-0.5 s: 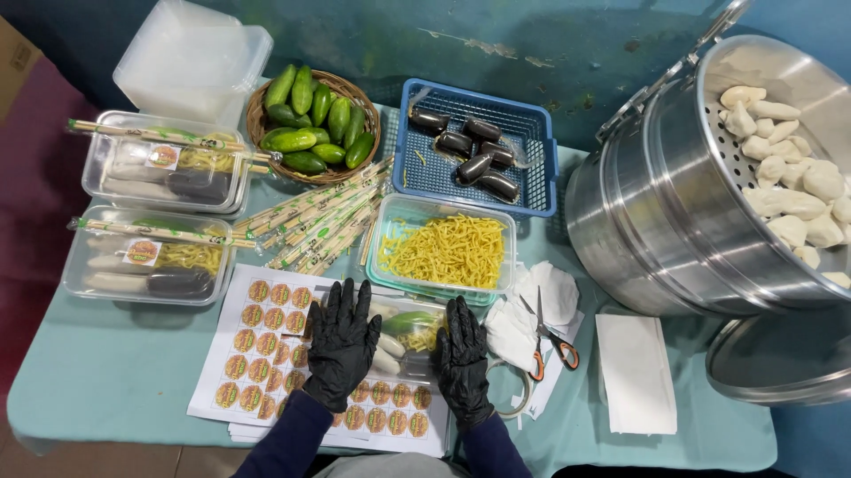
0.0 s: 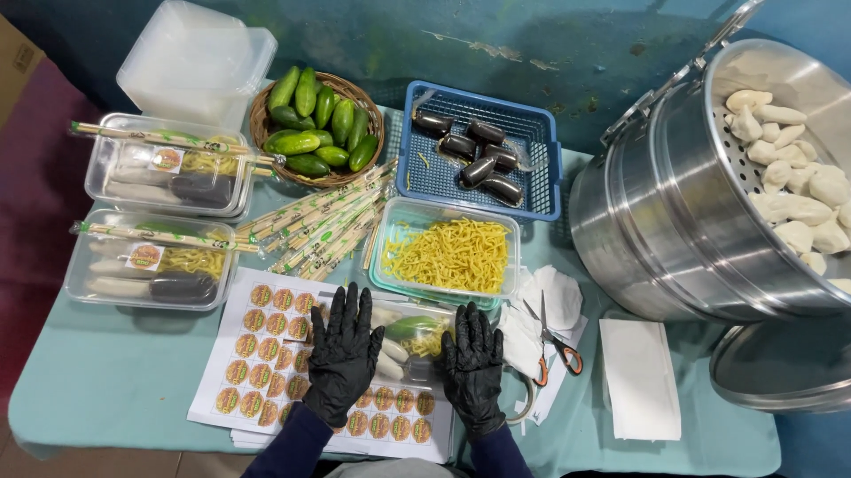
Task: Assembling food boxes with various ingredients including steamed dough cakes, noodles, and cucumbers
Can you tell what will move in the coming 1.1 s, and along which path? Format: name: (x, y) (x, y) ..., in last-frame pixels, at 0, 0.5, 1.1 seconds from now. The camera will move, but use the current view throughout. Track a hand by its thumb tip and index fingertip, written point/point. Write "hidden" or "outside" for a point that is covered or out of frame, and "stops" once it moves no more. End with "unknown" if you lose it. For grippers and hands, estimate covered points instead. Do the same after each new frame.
left hand: (382, 330)/(369, 292) (418, 314)/(421, 279) (387, 299)/(391, 264)
right hand: (448, 340)/(462, 310) (417, 314)/(442, 281) (450, 313)/(471, 280)

